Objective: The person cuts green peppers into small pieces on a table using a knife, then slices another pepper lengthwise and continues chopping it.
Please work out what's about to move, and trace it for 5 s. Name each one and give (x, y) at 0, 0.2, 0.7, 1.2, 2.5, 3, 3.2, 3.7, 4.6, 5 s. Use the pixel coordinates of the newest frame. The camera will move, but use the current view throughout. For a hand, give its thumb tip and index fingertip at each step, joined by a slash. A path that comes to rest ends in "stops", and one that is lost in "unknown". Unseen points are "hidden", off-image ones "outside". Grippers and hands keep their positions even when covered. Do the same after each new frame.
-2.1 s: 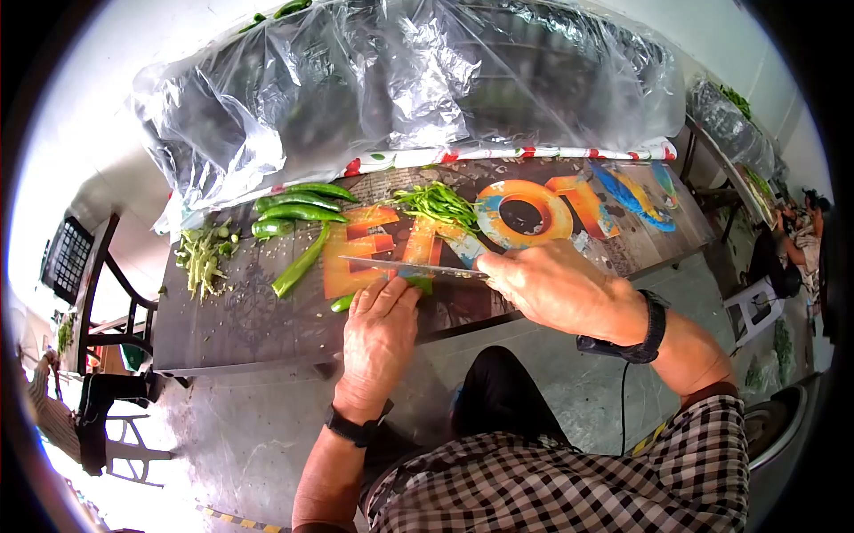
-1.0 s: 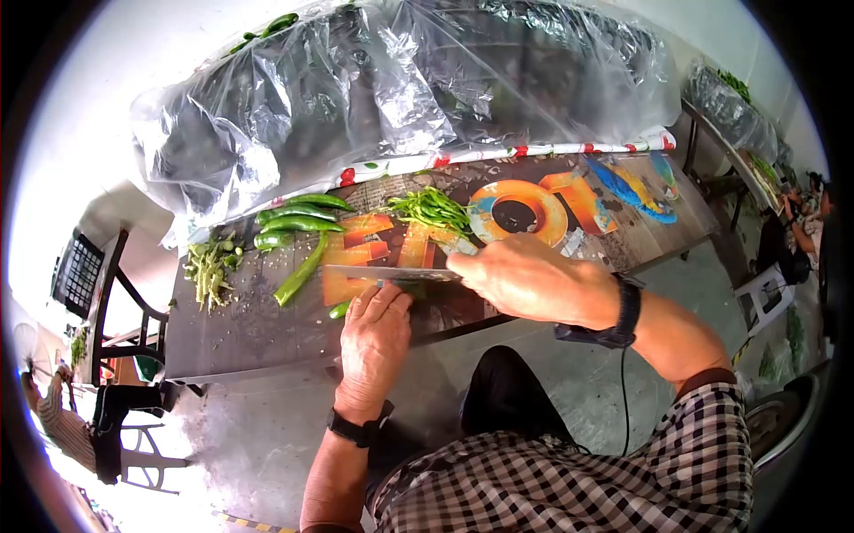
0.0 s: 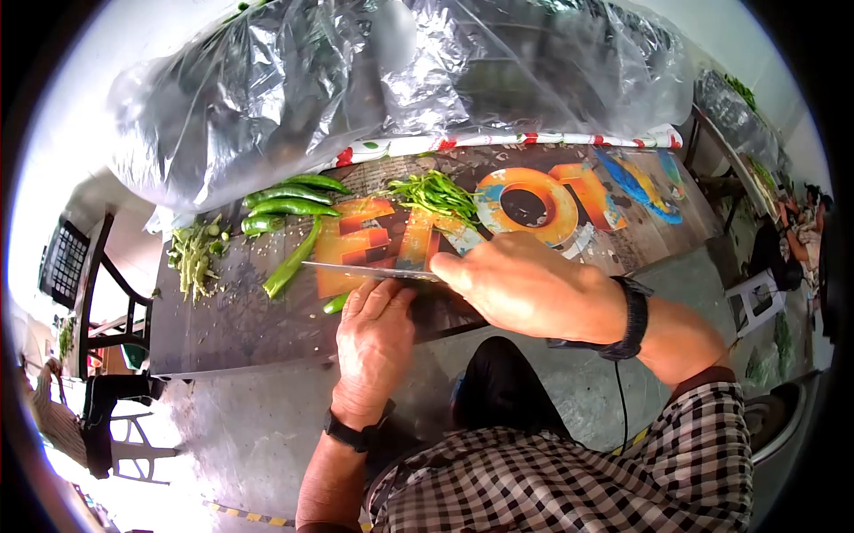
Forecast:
steel cleaver with red handle: (376, 270) (374, 269) (408, 268) (401, 274) (344, 266) (385, 272) (381, 273) (342, 274) (384, 275) (342, 273)
right hand: (467, 286)/(467, 279) (456, 286)/(456, 276) (491, 286)/(498, 280) (488, 289)/(494, 281) (436, 281)/(432, 269) (465, 289)/(476, 275) (468, 290)/(474, 278) (428, 290)/(425, 276) (464, 290)/(473, 278) (426, 292)/(423, 279)

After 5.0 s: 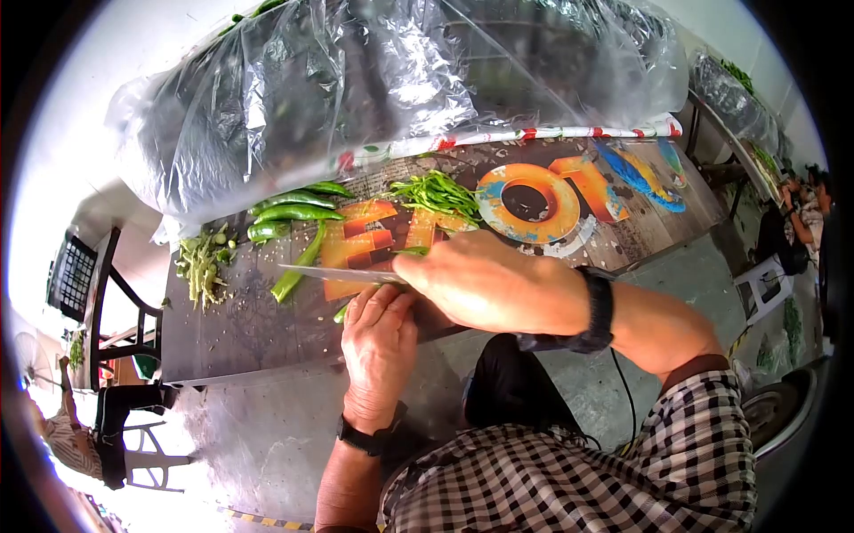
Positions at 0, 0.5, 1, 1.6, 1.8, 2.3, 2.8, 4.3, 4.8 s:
steel cleaver with red handle: (347, 274) (404, 258) (385, 274) (356, 280) (347, 276) (348, 272) (430, 234) (392, 271) (370, 268)
right hand: (430, 291)/(426, 278) (484, 272)/(493, 265) (469, 281)/(481, 277) (451, 293)/(449, 281) (438, 291)/(430, 278) (428, 286)/(430, 276) (499, 254)/(512, 246) (469, 285)/(480, 274) (452, 286)/(459, 275)

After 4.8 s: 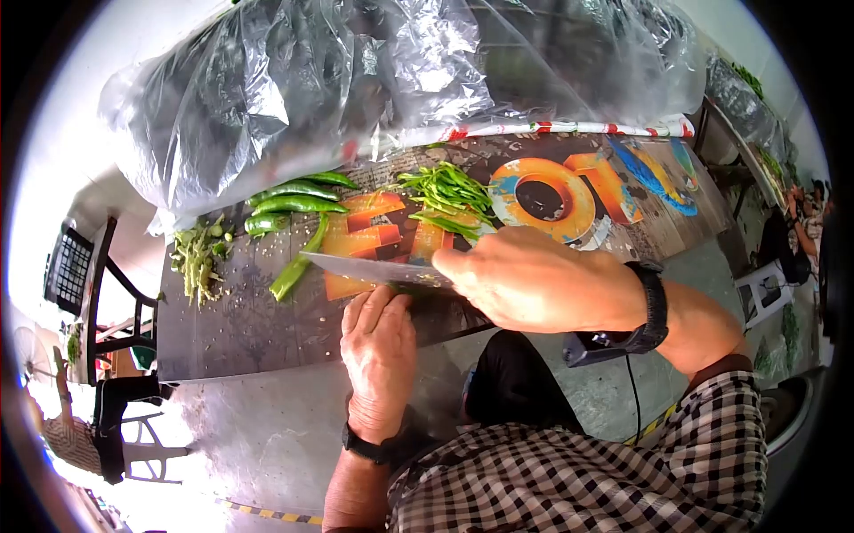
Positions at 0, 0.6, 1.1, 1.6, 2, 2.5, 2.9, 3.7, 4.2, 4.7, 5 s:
steel cleaver with red handle: (379, 270) (406, 265) (400, 276) (351, 273) (403, 269) (389, 279) (358, 279) (391, 272) (382, 283) (354, 277) (344, 279)
right hand: (468, 291)/(475, 280) (488, 286)/(497, 272) (488, 290)/(501, 285) (442, 293)/(443, 280) (488, 285)/(493, 277) (484, 299)/(491, 289) (447, 296)/(451, 284) (483, 295)/(487, 282) (481, 306)/(485, 295) (445, 297)/(448, 282) (434, 299)/(434, 287)

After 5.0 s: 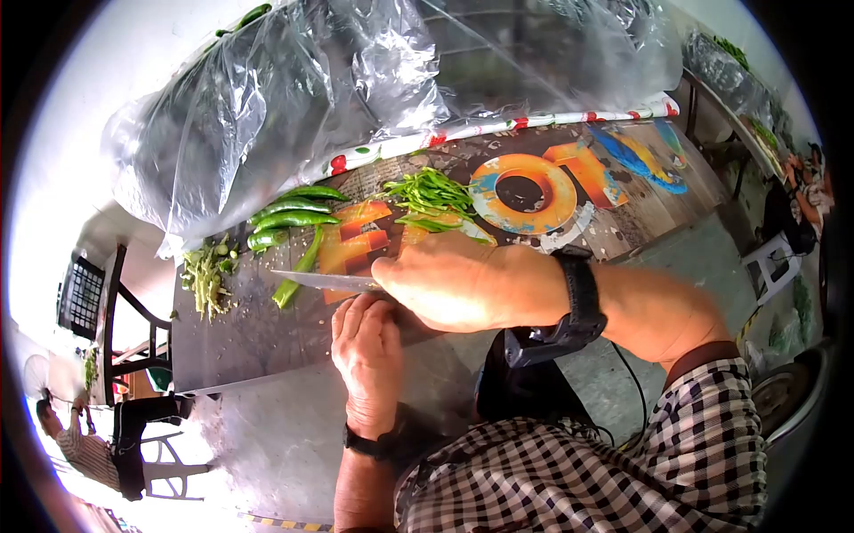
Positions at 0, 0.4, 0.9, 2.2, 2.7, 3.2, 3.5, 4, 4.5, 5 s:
steel cleaver with red handle: (332, 281) (383, 282) (371, 279) (347, 298) (346, 294) (345, 294) (353, 290) (353, 292) (322, 290) (333, 293)
left hand: (385, 319)/(387, 304) (386, 318)/(387, 305) (383, 318)/(384, 304) (364, 328)/(362, 314) (366, 326)/(366, 314) stops
right hand: (415, 294)/(414, 283) (466, 292)/(466, 279) (464, 292)/(465, 282) (440, 305)/(442, 296) (443, 303)/(438, 290) (442, 304)/(437, 290) (447, 302)/(445, 289) (448, 305)/(443, 291) (405, 296)/(408, 285) (422, 299)/(418, 288)

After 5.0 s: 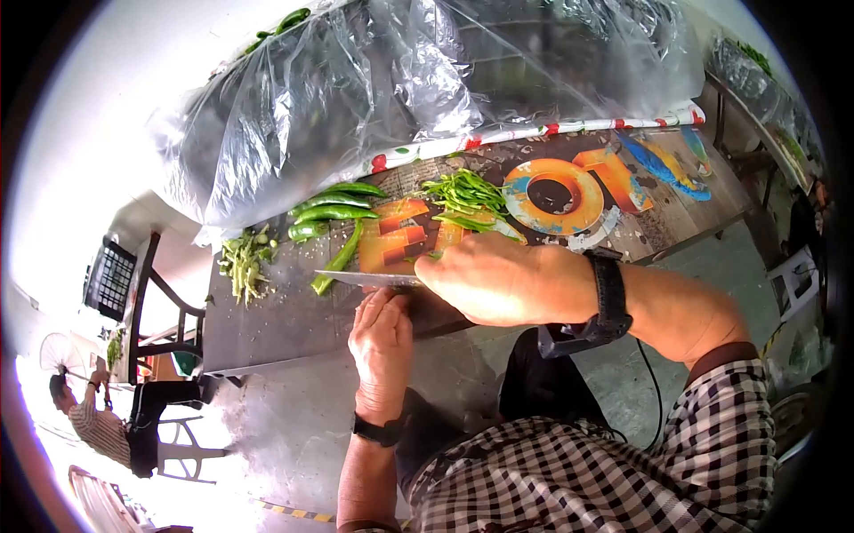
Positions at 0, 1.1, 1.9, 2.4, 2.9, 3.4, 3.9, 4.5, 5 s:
steel cleaver with red handle: (372, 278) (387, 277) (392, 271) (381, 281) (382, 280) (383, 278) (378, 279) (361, 279) (352, 281)
right hand: (455, 288)/(452, 277) (470, 283)/(475, 276) (459, 276)/(470, 267) (462, 289)/(463, 278) (464, 288)/(465, 277) (464, 281)/(467, 276) (457, 281)/(458, 270) (435, 284)/(439, 276) (430, 288)/(430, 279)

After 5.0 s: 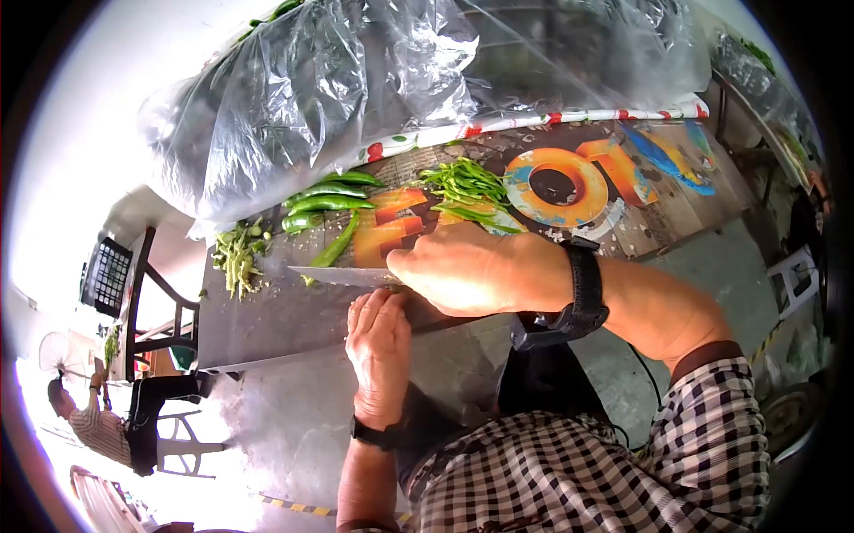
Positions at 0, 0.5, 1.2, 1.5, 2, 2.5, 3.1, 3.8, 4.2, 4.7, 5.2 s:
steel cleaver with red handle: (347, 276) (382, 275) (380, 273) (372, 271) (380, 267) (425, 228) (457, 202) (472, 204) (508, 125) (538, 153) (500, 209)
green pepper: (387, 292) (390, 291) (388, 290) (386, 290) (387, 291) (425, 265) hidden hidden hidden hidden hidden
left hand: (397, 313)/(399, 298) (398, 315)/(400, 298) (397, 315)/(400, 300) (393, 314)/(398, 298) (395, 314)/(398, 299) (370, 314)/(373, 303) (370, 318)/(374, 310) (375, 316)/(379, 305) (378, 315)/(381, 302) (334, 294)/(334, 275) (318, 288)/(312, 257)
right hand: (429, 283)/(428, 273) (471, 281)/(471, 272) (457, 276)/(463, 262) (447, 272)/(451, 261) (447, 272)/(454, 259) (493, 239)/(502, 227) (513, 204)/(526, 206) (526, 198)/(540, 199) (557, 146)/(560, 153) (595, 182)/(601, 192) (562, 222)/(574, 215)

